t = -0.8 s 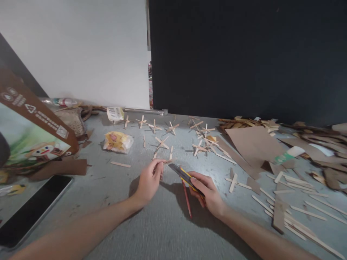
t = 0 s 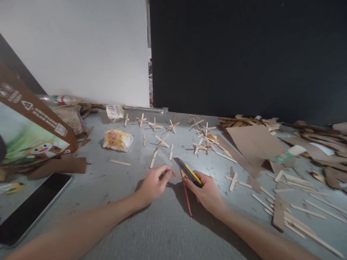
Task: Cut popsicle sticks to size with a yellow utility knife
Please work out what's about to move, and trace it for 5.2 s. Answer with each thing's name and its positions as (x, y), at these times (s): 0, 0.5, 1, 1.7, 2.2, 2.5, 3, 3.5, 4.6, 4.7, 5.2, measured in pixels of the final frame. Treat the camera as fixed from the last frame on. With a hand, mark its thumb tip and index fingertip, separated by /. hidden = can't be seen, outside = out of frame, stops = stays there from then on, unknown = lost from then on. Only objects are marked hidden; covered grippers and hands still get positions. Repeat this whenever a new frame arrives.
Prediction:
yellow and black utility knife: (190, 175) (187, 176) (188, 176) (190, 174) (195, 171) (199, 180) (199, 182) stops
wooden popsicle stick: (174, 173) (174, 173) (171, 171) (175, 175) (178, 179) (182, 180) stops
left hand: (173, 171)/(174, 176) (180, 174)/(179, 177) (171, 170)/(169, 157) (169, 180)/(177, 174) (175, 192)/(181, 181) (179, 196)/(184, 184) (178, 195)/(186, 185) stops
right hand: (182, 177)/(189, 186) (181, 180)/(188, 188) (182, 180)/(187, 187) (183, 178)/(188, 186) (191, 174)/(184, 164) (200, 179)/(188, 174) (200, 182)/(188, 177) (200, 182)/(188, 178) stops

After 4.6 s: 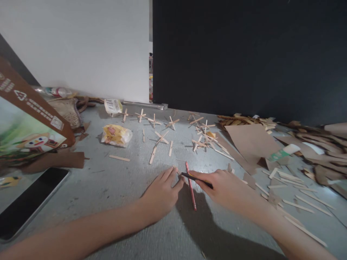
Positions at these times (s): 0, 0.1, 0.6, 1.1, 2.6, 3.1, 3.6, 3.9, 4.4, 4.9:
yellow and black utility knife: (198, 179) (198, 179) (198, 179) (191, 180) (187, 178) (189, 176) (181, 182) (184, 181) (181, 179) (181, 178)
wooden popsicle stick: (181, 176) (181, 176) (180, 176) (178, 180) (178, 175) (172, 163) (166, 162) stops
left hand: (176, 192)/(185, 183) (176, 191)/(185, 183) (177, 192)/(183, 183) (176, 194)/(184, 183) (167, 179)/(177, 172) (170, 169)/(171, 158) (174, 171)/(173, 162) (175, 172)/(173, 165) stops
right hand: (201, 179)/(186, 175) (201, 179)/(187, 175) (200, 180)/(187, 175) (191, 176)/(190, 184) (190, 176)/(191, 185) (188, 178)/(180, 168) (182, 185)/(175, 172) (184, 185)/(176, 173) (182, 183)/(175, 173) (181, 181)/(173, 177)

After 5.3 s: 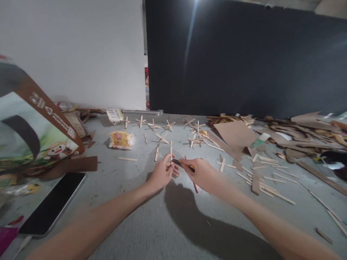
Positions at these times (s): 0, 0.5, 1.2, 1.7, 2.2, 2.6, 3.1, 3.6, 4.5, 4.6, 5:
yellow and black utility knife: (184, 165) (183, 165) (181, 165) (181, 165) (181, 163) (181, 169) (180, 168) (180, 166) (185, 158) (185, 159) (185, 162)
left hand: (178, 166)/(175, 160) (177, 165)/(174, 159) (177, 164)/(173, 159) (177, 164)/(173, 158) (177, 164)/(174, 158) (177, 164)/(173, 158) (175, 162)/(171, 149) (178, 163)/(178, 155) (176, 159)/(167, 146) (176, 159)/(168, 149) (176, 158)/(170, 160)
right hand: (184, 166)/(177, 169) (184, 167)/(178, 169) (182, 166)/(175, 167) (182, 166)/(174, 167) (182, 163)/(175, 168) (181, 170)/(175, 163) (183, 169)/(176, 163) (190, 171)/(182, 163) (186, 160)/(182, 161) (184, 161)/(181, 163) (183, 162)/(179, 166)

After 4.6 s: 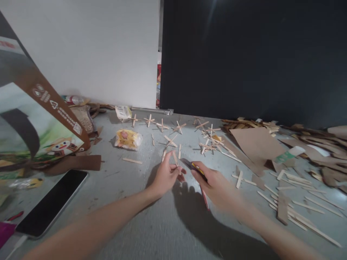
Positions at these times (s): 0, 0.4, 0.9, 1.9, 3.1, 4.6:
yellow and black utility knife: (196, 168) (195, 171) (193, 174) (200, 181) (204, 171) (201, 178)
wooden popsicle stick: (176, 160) (176, 159) (177, 161) (178, 164) (184, 178) (184, 176)
left hand: (185, 166)/(177, 153) (185, 165)/(177, 166) (184, 167)/(178, 168) (185, 169)/(180, 168) (184, 172)/(187, 171) (188, 189)/(190, 174)
right hand: (194, 170)/(190, 172) (193, 171)/(187, 174) (193, 175)/(187, 169) (189, 173)/(194, 184) (204, 171)/(196, 170) (200, 178)/(197, 178)

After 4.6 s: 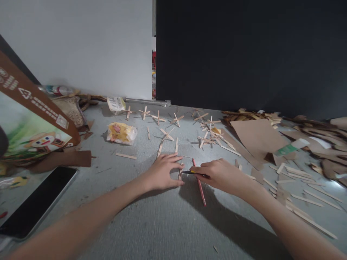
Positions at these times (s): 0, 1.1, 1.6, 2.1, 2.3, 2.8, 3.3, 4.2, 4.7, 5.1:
yellow and black utility knife: (197, 173) (187, 171) (187, 171) (186, 169) (187, 168) (184, 169) stops
right hand: (197, 174)/(193, 174) (200, 170)/(196, 175) (201, 170)/(197, 175) (202, 169)/(186, 171) (203, 167)/(186, 164) (192, 167)/(192, 172) (196, 170)/(191, 175) (200, 172)/(188, 174) (199, 171)/(192, 175) (197, 170)/(191, 175)

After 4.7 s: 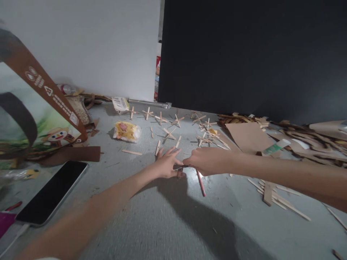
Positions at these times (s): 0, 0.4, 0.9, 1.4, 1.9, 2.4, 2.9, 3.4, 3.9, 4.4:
yellow and black utility knife: (187, 166) (186, 165) (192, 163) (204, 167) (198, 168) (198, 170) (198, 171) (197, 173) stops
wooden popsicle stick: (182, 170) (182, 170) (181, 166) (180, 164) (178, 163) (178, 163) (178, 163) (181, 161) stops
left hand: (185, 178)/(183, 170) (187, 178)/(185, 169) (185, 178)/(185, 160) (184, 177)/(183, 159) (182, 173)/(183, 160) (183, 174)/(181, 157) (182, 174)/(179, 157) (185, 171)/(183, 154) (184, 169)/(183, 153) (184, 167)/(184, 154)
right hand: (200, 165)/(193, 169) (198, 164)/(193, 169) (193, 162)/(194, 166) (191, 164)/(197, 164) (196, 163)/(191, 165) (199, 167)/(191, 162) (200, 170)/(191, 167) (198, 173)/(189, 168) (198, 175)/(189, 167) (198, 179)/(189, 168)

